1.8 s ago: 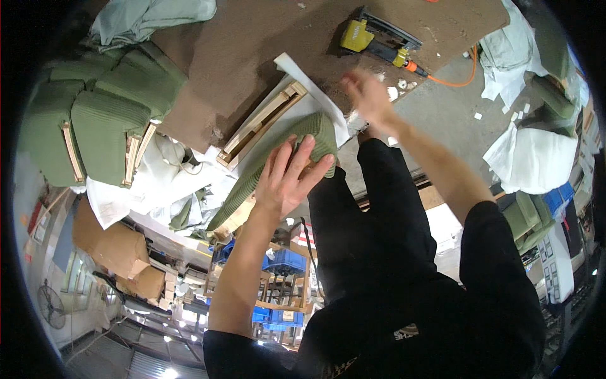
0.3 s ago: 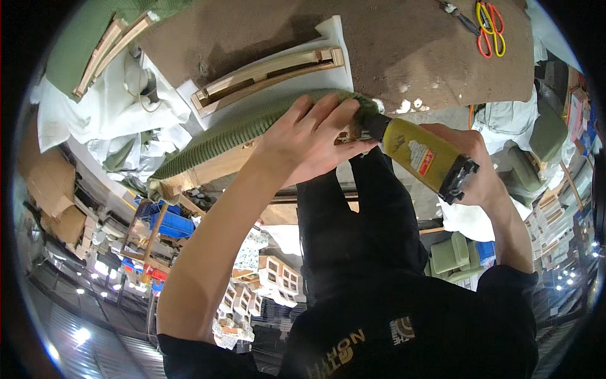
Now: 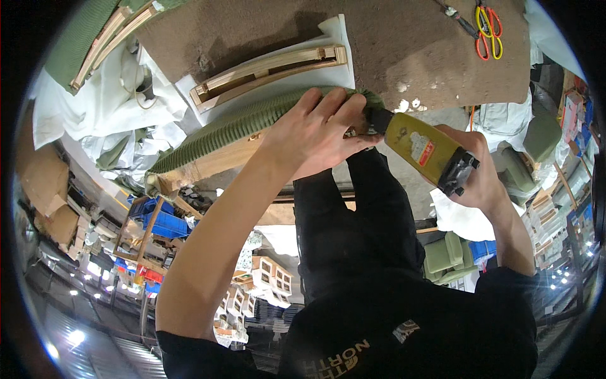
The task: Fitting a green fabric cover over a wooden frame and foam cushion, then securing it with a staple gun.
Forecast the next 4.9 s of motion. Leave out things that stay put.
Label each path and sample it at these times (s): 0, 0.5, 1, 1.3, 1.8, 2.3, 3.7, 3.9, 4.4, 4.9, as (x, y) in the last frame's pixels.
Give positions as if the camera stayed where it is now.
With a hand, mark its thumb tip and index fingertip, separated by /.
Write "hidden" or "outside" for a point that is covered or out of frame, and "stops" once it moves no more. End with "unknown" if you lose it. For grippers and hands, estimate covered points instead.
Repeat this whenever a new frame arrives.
green fabric-covered cushion on wooden frame: (241, 135) (244, 132) (246, 134) (258, 131) (299, 135) (215, 203) stops
yellow pneumatic staple gun: (426, 152) (432, 158) (460, 109) (419, 80) (406, 204) outside (129, 195) (152, 168) (237, 131) (179, 192)
left hand: (357, 142)/(367, 132) (358, 145)/(355, 132) (354, 142)/(354, 134) (358, 149)/(361, 142) (383, 183)/(393, 162) (193, 342)/(130, 328) (202, 240)/(196, 226) (205, 226)/(205, 218) (154, 278)/(154, 277) (148, 265)/(147, 263)
right hand: (430, 179)/(428, 140) (430, 182)/(436, 156) (444, 143)/(450, 125) (412, 116)/(421, 92) (403, 216)/(421, 196) outside/(154, 360) (122, 208)/(143, 205) (170, 187)/(166, 161) (244, 153)/(234, 127) (182, 205)/(179, 184)

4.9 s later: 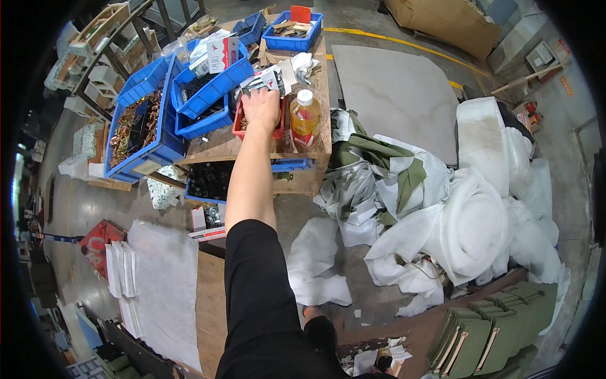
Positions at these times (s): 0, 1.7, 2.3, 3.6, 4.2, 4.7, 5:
green fabric-covered cushion on wooden frame: outside outside outside outside outside (384, 376) (386, 376)
yellow pneumatic staple gun: (383, 360) outside outside outside stops
left hand: (267, 104)/(268, 101) outside outside outside outside/(384, 375) outside outside
right hand: (373, 356)/(380, 350) outside outside (391, 374)/(396, 367) outside outside/(392, 376) outside

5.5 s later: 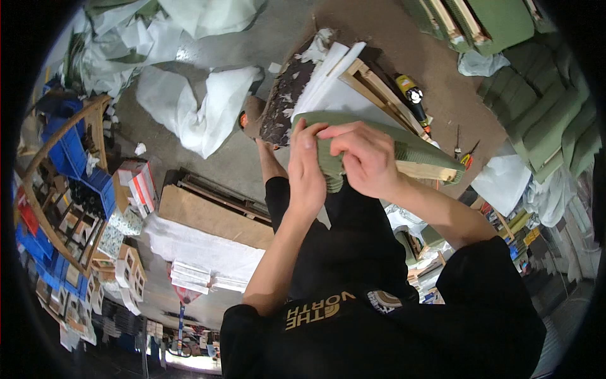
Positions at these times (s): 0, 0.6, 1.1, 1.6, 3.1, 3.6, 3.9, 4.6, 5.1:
green fabric-covered cushion on wooden frame: (398, 150) (384, 154) (382, 153) (349, 144) (392, 111) (396, 109) (401, 106) (405, 108) (415, 110)
yellow pneumatic staple gun: (411, 95) (411, 95) (406, 104) (428, 162) (408, 171) (407, 148) (397, 131) (355, 112) (355, 118)
left hand: (308, 136)/(324, 127) (342, 173)/(338, 155) (355, 149)/(347, 127) (362, 146)/(353, 121) (325, 129)/(318, 120) (330, 97)/(322, 95) (336, 81)/(322, 88) (335, 76)/(326, 86) (341, 121)/(339, 100)
right hand: (345, 148)/(338, 149) (420, 101)/(432, 89) (410, 99)/(418, 80) (419, 199)/(414, 175) (396, 198)/(399, 194) (390, 178)/(393, 178) (385, 163)/(385, 158) (359, 132)/(364, 135) (373, 132)/(371, 126)

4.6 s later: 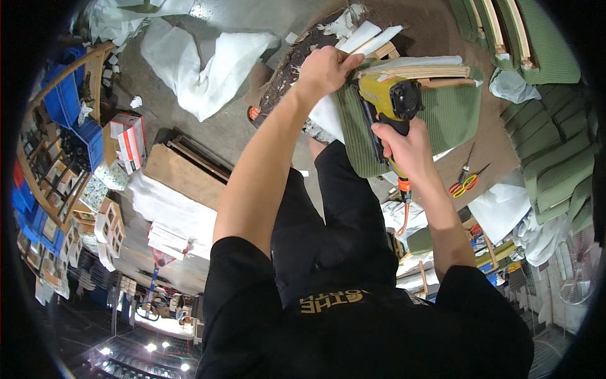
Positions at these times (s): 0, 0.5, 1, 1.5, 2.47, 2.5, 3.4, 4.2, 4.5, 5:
green fabric-covered cushion on wooden frame: (431, 112) (443, 118) (381, 120) (336, 135) (363, 151) (363, 151) (364, 152) (329, 115) stops
yellow pneumatic staple gun: (388, 99) (408, 106) (407, 109) (429, 185) (374, 216) (373, 215) (386, 212) (427, 163) (427, 158) (430, 157)
left hand: (359, 58)/(346, 67) (355, 109)/(358, 85) (377, 167)/(347, 145) (273, 141)/(260, 125) (409, 133)/(426, 132) (409, 135)/(426, 134) (432, 139)/(406, 116) (432, 118)/(403, 113) (433, 119)/(405, 114) (433, 119)/(408, 113)
right hand: (374, 126)/(378, 130) (391, 130)/(389, 122) (390, 131)/(392, 137) (411, 195)/(412, 194) (359, 222)/(352, 224) (359, 222)/(352, 225) (370, 217)/(366, 223) (409, 170)/(406, 179) (410, 167)/(409, 175) (414, 165)/(413, 171)

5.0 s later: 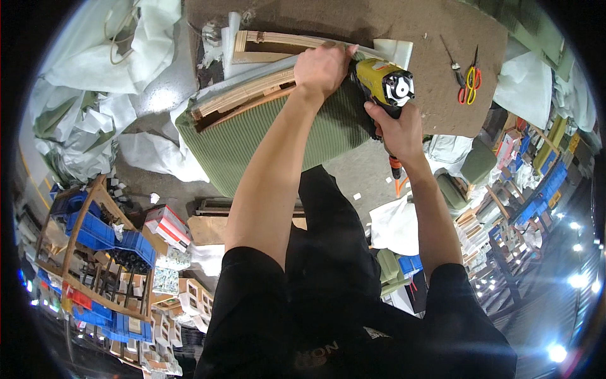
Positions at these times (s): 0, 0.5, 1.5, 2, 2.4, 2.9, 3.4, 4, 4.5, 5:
green fabric-covered cushion on wooden frame: (258, 125) (262, 122) (289, 130) (318, 173) (291, 147) (306, 133) (301, 175) (294, 177) (297, 174) (305, 173)
yellow pneumatic staple gun: (383, 85) (404, 97) (403, 109) (447, 138) (425, 125) (406, 115) (376, 156) (392, 148) (390, 148) (401, 141)
left hand: (354, 48)/(333, 61) (350, 94)/(361, 76) (222, 155)/(218, 149) (256, 211)/(242, 181) (301, 195)/(281, 166) (341, 181)/(330, 133) (319, 156)/(311, 129) (344, 137)/(307, 141) (350, 133)/(329, 129) (347, 127)/(328, 124)
right hand: (368, 106)/(378, 112) (386, 116)/(389, 128) (382, 113)/(390, 120) (428, 152)/(436, 147) (414, 137)/(412, 131) (386, 128)/(402, 114) (361, 173)/(375, 167) (378, 156)/(386, 158) (371, 153)/(385, 158) (386, 152)/(389, 162)

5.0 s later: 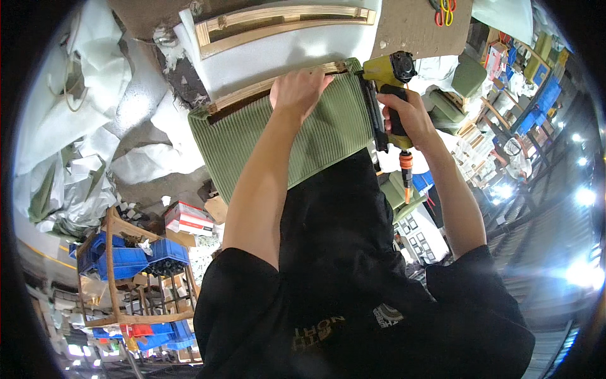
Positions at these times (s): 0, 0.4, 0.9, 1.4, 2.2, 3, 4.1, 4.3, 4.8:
green fabric-covered cushion on wooden frame: (305, 133) (266, 133) (278, 141) (262, 150) (257, 155) (269, 11) (374, 79) (365, 75) (367, 83)
yellow pneumatic staple gun: (390, 83) (361, 86) (325, 95) (263, 117) (227, 103) (405, 86) (422, 106) (414, 94) hidden
left hand: (333, 79)/(313, 79) (329, 77)/(315, 76) (266, 82)/(255, 89) (227, 115)/(201, 104) (255, 188)/(221, 177) (282, 58)/(268, 19) (363, 131)/(365, 124) (370, 133)/(370, 132) (296, 50)/(293, 50)
right hand: (378, 97)/(383, 105) (351, 104)/(356, 113) (313, 112)/(321, 127) (253, 140)/(270, 154) (211, 124)/(252, 120) (390, 99)/(388, 108) (386, 122)/(389, 119) (373, 118)/(376, 122) (390, 130)/(381, 134)

